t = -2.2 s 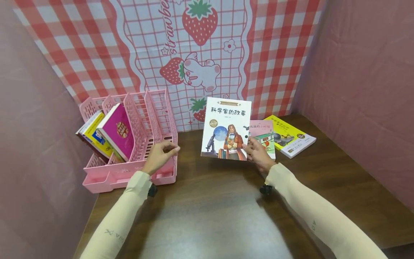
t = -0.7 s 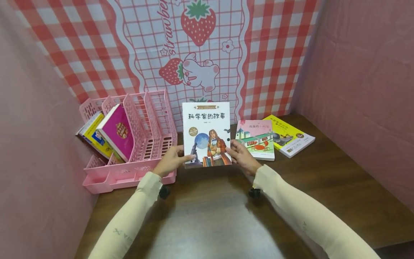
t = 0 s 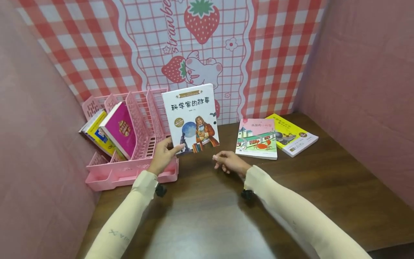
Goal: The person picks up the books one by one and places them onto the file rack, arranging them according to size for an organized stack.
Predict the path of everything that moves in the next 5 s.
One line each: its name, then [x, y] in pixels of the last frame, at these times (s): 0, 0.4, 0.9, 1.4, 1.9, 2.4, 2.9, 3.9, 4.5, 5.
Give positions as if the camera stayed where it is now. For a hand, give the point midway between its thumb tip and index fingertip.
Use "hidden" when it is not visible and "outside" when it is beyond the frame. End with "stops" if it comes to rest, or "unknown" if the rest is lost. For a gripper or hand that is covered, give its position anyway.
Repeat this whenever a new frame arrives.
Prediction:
white book with scientist illustration: [191, 119] [179, 115] [168, 111] [165, 113] [162, 112] [148, 112] [133, 116] [112, 119] [131, 123] [136, 131]
left hand: [188, 144] [179, 140] [169, 137] [167, 138] [163, 137] [153, 136] [142, 139] [126, 143] [136, 143] [140, 140]
right hand: [217, 157] [202, 164] [182, 162] [176, 159] stops

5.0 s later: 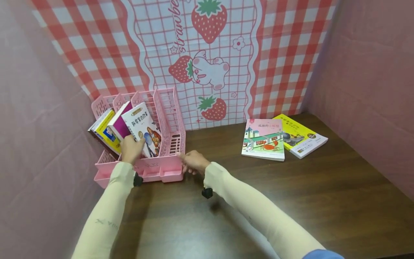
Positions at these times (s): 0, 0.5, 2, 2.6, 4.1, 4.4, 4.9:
white book with scientist illustration: [143, 130] [145, 128] [152, 130] stops
pink book with crab illustration: [263, 139] [263, 139] [263, 139] [263, 139] [264, 137] [266, 135] [264, 128]
left hand: [147, 139] [148, 136] [188, 142] stops
right hand: [184, 159] [184, 159] [220, 147] [252, 144] [283, 147] [286, 145] [283, 141]

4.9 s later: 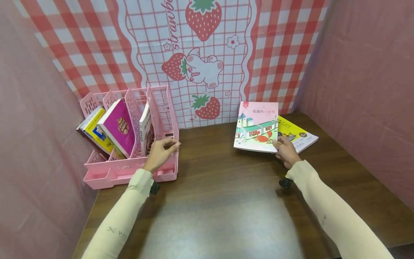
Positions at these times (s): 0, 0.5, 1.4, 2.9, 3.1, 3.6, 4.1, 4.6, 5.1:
pink book with crab illustration: [257, 127] [253, 125] [243, 123] [212, 129] [209, 126] [193, 117] [179, 113] [162, 110] [153, 109]
left hand: [184, 144] [184, 144] [184, 144] [205, 150] [202, 146] [191, 139] [179, 136] [167, 132] [158, 133]
right hand: [276, 140] [272, 139] [262, 139] [236, 144] [232, 145] [213, 163] [187, 162] [178, 159] [176, 159]

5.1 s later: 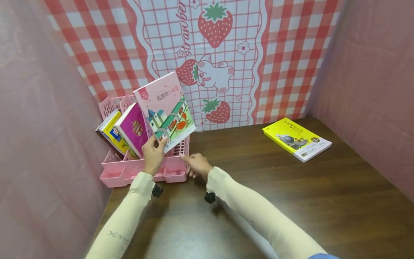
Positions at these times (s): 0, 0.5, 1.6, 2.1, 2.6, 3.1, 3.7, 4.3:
pink book with crab illustration: [166, 112] [145, 114] [143, 118] [153, 123] [153, 125] stops
left hand: [170, 135] [153, 136] [151, 139] [164, 147] [159, 147] [166, 139] [199, 145] [199, 147]
right hand: [186, 160] [187, 160] [187, 160] [187, 161] [189, 161] [209, 157] [254, 145] [308, 146]

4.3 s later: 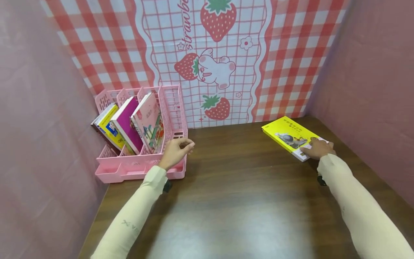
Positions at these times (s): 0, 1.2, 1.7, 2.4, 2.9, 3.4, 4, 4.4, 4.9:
yellow book with white bottom band: [296, 137] [294, 141] [287, 141] [283, 128] [277, 128] [273, 129] [259, 130] [252, 130] [242, 131]
left hand: [198, 144] [198, 144] [198, 144] [198, 144] [198, 144] [198, 144] [200, 145] [205, 146] [221, 149]
right hand: [308, 146] [315, 156] [305, 150] [300, 145] [294, 144] [291, 145] [279, 146] [271, 146] [262, 147]

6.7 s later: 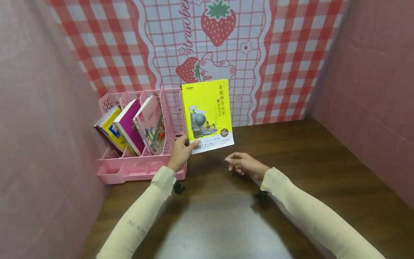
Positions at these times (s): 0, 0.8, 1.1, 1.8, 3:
yellow book with white bottom band: [208, 116] [179, 111] [168, 111] [153, 111] hidden
left hand: [203, 138] [180, 135] [172, 135] [160, 135] unknown
right hand: [230, 160] [192, 162] [186, 162] [185, 158] unknown

